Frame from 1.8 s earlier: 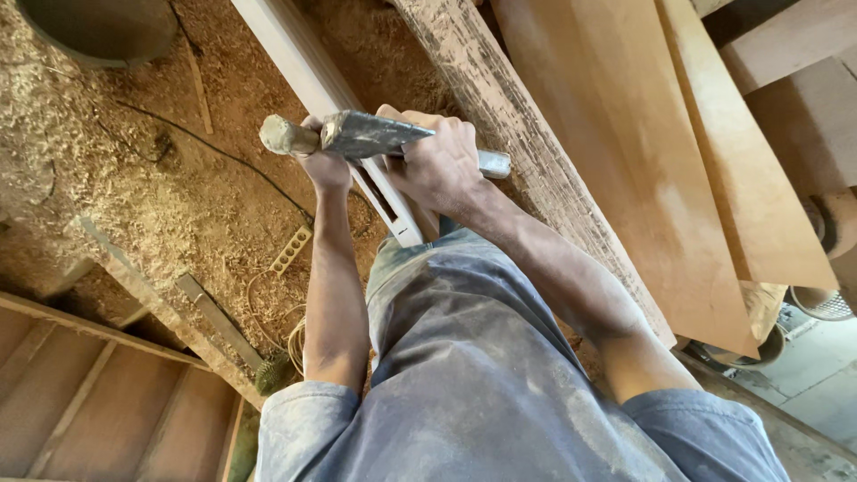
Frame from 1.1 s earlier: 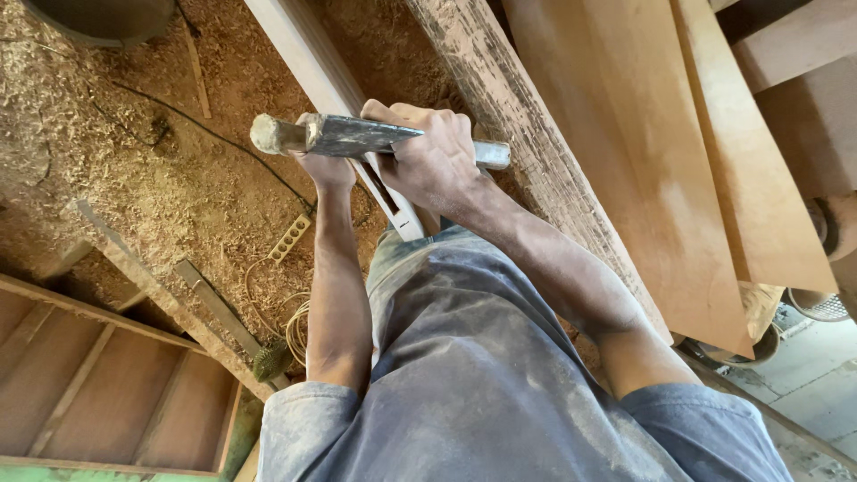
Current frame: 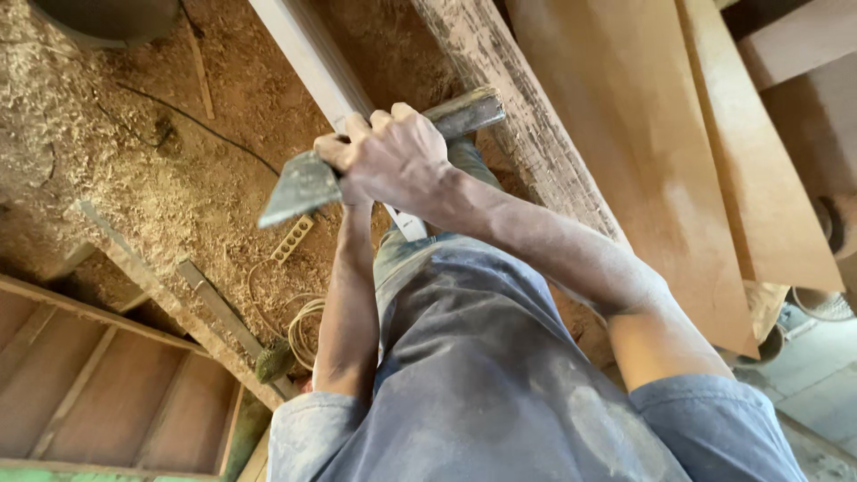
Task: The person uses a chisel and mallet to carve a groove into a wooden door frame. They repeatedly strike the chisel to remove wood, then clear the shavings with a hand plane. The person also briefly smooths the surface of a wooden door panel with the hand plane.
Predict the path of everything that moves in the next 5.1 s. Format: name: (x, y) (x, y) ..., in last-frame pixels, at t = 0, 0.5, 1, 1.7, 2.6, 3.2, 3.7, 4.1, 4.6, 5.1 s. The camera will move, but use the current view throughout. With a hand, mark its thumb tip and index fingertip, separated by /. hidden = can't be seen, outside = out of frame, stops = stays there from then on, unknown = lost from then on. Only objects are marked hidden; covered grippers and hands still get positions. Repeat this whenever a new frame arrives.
hatchet with dark steel head and metal handle: (362, 158) (368, 164) (399, 153) (386, 157) (362, 168) (390, 164) (401, 158) (383, 172) (377, 175) (397, 184)
wooden-handled chisel: hidden hidden (315, 141) (298, 158) (301, 160) (303, 161) stops
left hand: (382, 136)/(377, 143) (354, 140)/(355, 146) (334, 123)/(330, 121) (325, 139)/(327, 149) (354, 153)/(363, 155) (326, 141)/(335, 143) (337, 141)/(332, 156) (356, 153)/(361, 150) (365, 163)/(371, 162) (328, 152)/(333, 147)
right hand: (345, 168)/(333, 146) (357, 163)/(342, 150) (384, 156)/(380, 136) (378, 158)/(363, 136) (352, 162)/(344, 144) (390, 163)/(377, 148) (385, 163)/(392, 147) (373, 171)/(365, 158) (357, 182)/(350, 169) (391, 185)/(375, 169)

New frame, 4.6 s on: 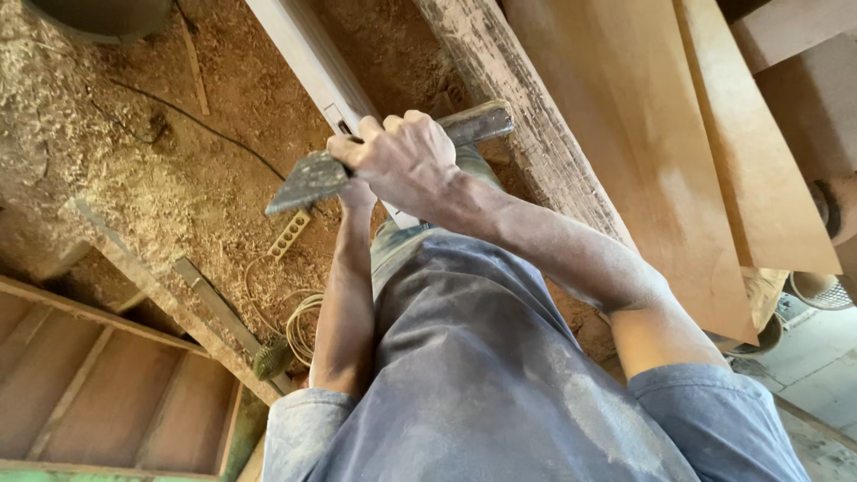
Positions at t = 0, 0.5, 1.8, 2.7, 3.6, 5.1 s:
hatchet with dark steel head and metal handle: (368, 158) (389, 166) (376, 171) (393, 169) (416, 160) (388, 168)
wooden-handled chisel: (301, 146) (300, 146) hidden hidden (315, 178) hidden
left hand: (358, 152)/(364, 151) (320, 141)/(325, 136) (367, 162)/(371, 168) (368, 148)/(372, 151) (347, 165)/(340, 179) (379, 156)/(379, 155)
right hand: (349, 164)/(341, 152) (383, 166)/(366, 151) (362, 173)/(349, 157) (380, 162)/(359, 150) (400, 166)/(404, 152) (380, 168)/(367, 152)

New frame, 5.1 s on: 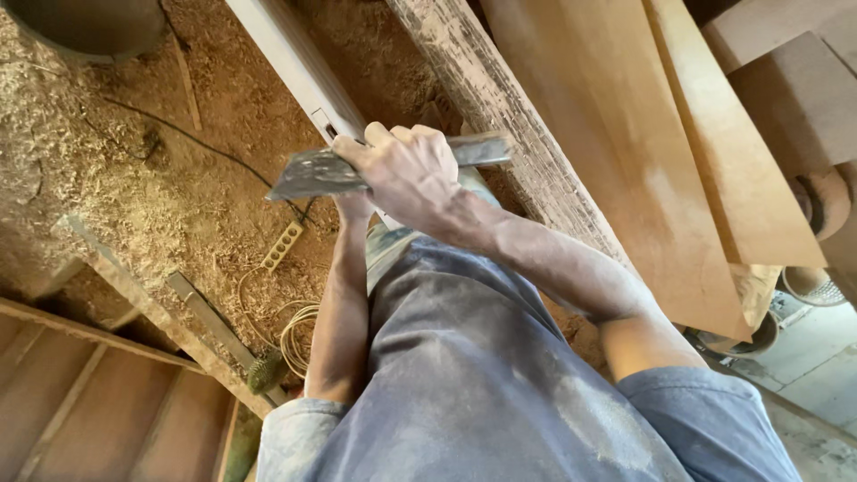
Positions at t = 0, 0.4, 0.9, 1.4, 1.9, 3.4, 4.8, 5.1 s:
hatchet with dark steel head and metal handle: (368, 165) (375, 176) (398, 160) (376, 198) (382, 198) (385, 200) (407, 189) (409, 219)
wooden-handled chisel: hidden hidden (321, 185) hidden hidden hidden (336, 208) hidden
left hand: (365, 158)/(366, 156) (366, 170)/(368, 170) (355, 164)/(360, 163) (359, 203)/(364, 189) (370, 189)/(371, 183) (367, 197)/(374, 194) (381, 183)/(386, 188) (401, 188)/(405, 191)
right hand: (360, 164)/(346, 149) (362, 180)/(348, 160) (386, 159)/(380, 151) (360, 187)/(343, 176) (366, 195)/(351, 182) (382, 193)/(361, 184) (398, 189)/(390, 181) (385, 206)/(387, 194)

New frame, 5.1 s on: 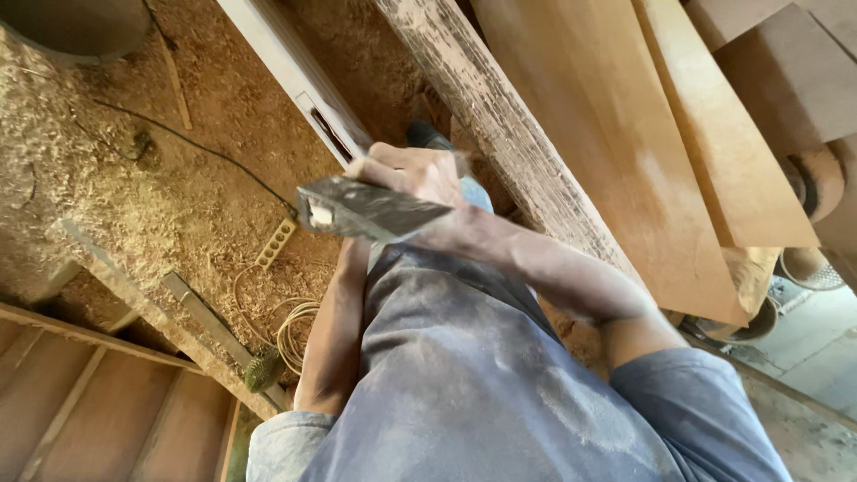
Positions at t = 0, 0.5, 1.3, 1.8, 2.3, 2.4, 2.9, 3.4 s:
hatchet with dark steel head and metal handle: (379, 201) (408, 184) (491, 178) (479, 172) (499, 163) (496, 172) (484, 171) (481, 169)
wooden-handled chisel: hidden hidden (280, 181) (211, 82) (285, 9) (282, 13) (325, 64) (336, 71)
left hand: (384, 178)/(388, 182) (389, 175)/(394, 172) (308, 148)/(304, 160) (210, 63)/(207, 50) outside/(319, 15) outside/(310, 19) (296, 8)/(304, 35) (305, 6)/(315, 26)
right hand: (354, 188)/(355, 175) (391, 187)/(382, 172) (487, 206)/(488, 192) (473, 205)/(472, 185) (494, 194)/(494, 179) (492, 201)/(491, 183) (482, 201)/(491, 192) (479, 198)/(489, 190)

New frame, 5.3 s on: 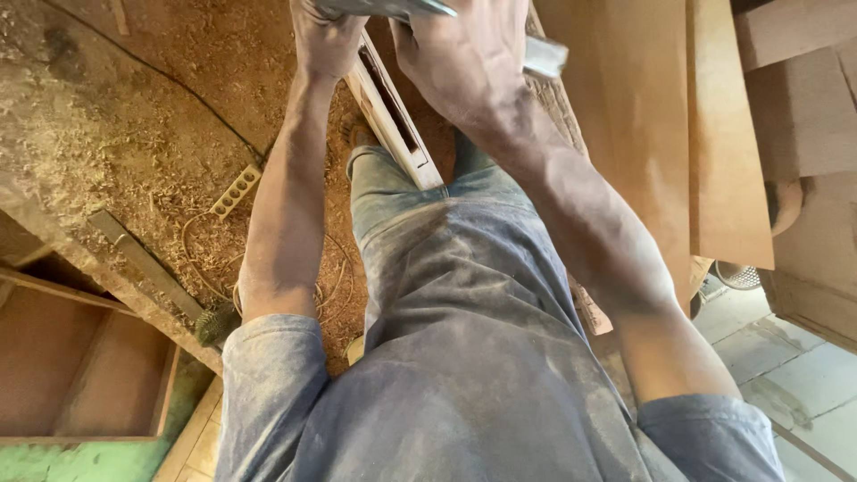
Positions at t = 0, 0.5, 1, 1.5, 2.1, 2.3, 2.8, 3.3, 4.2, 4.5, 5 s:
hatchet with dark steel head and metal handle: (428, 13) (368, 4) outside (456, 4) outside outside outside outside outside (464, 7) (464, 5)
wooden-handled chisel: hidden hidden outside outside (352, 4) (360, 0) outside outside outside outside outside
left hand: outside/(371, 7) outside outside outside outside/(365, 30) (390, 7)/(373, 27) outside outside outside outside outside
right hand: outside outside (430, 17)/(448, 11) (441, 23)/(465, 26) outside outside (432, 19)/(453, 22) (411, 35)/(431, 16) (448, 28)/(466, 20) (438, 35)/(453, 27) (438, 34)/(457, 35)

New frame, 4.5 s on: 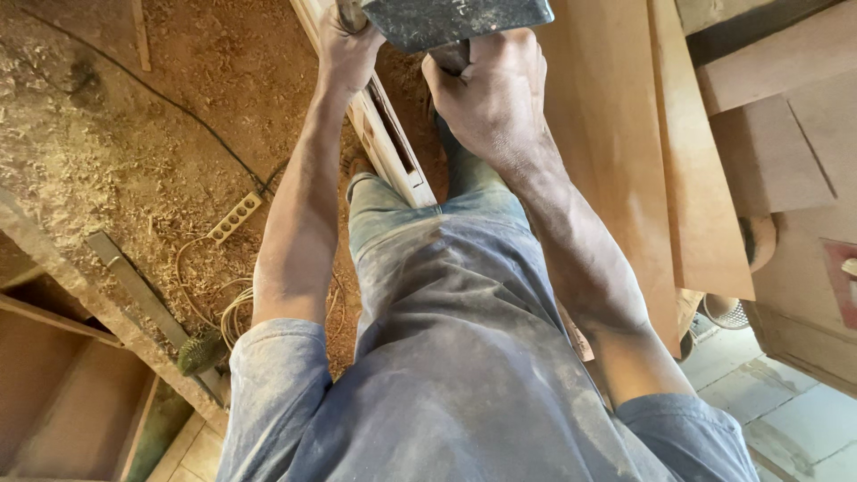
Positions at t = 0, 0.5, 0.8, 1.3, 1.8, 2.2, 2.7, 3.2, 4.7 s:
hatchet with dark steel head and metal handle: (455, 31) (455, 30) (452, 23) (443, 14) (436, 46) (428, 63) (483, 44) (474, 49) (457, 45)
wooden-handled chisel: (352, 19) (351, 14) (363, 16) (375, 39) (372, 60) (368, 69) (372, 21) (354, 38) (390, 68)
left hand: (384, 11)/(387, 12) (380, 10)/(377, 23) (399, 15)/(396, 16) (402, 44)/(387, 63) (405, 50)/(395, 72) (405, 66)/(399, 66) (390, 33)/(384, 50) (387, 45)/(372, 64) (412, 69)/(395, 90)
right hand: (433, 53)/(446, 47) (433, 53)/(449, 55) (427, 50)/(445, 45) (429, 36)/(451, 46) (438, 58)/(447, 45) (430, 70)/(441, 60) (460, 81)/(486, 92) (451, 87)/(467, 79) (446, 62)/(465, 51)

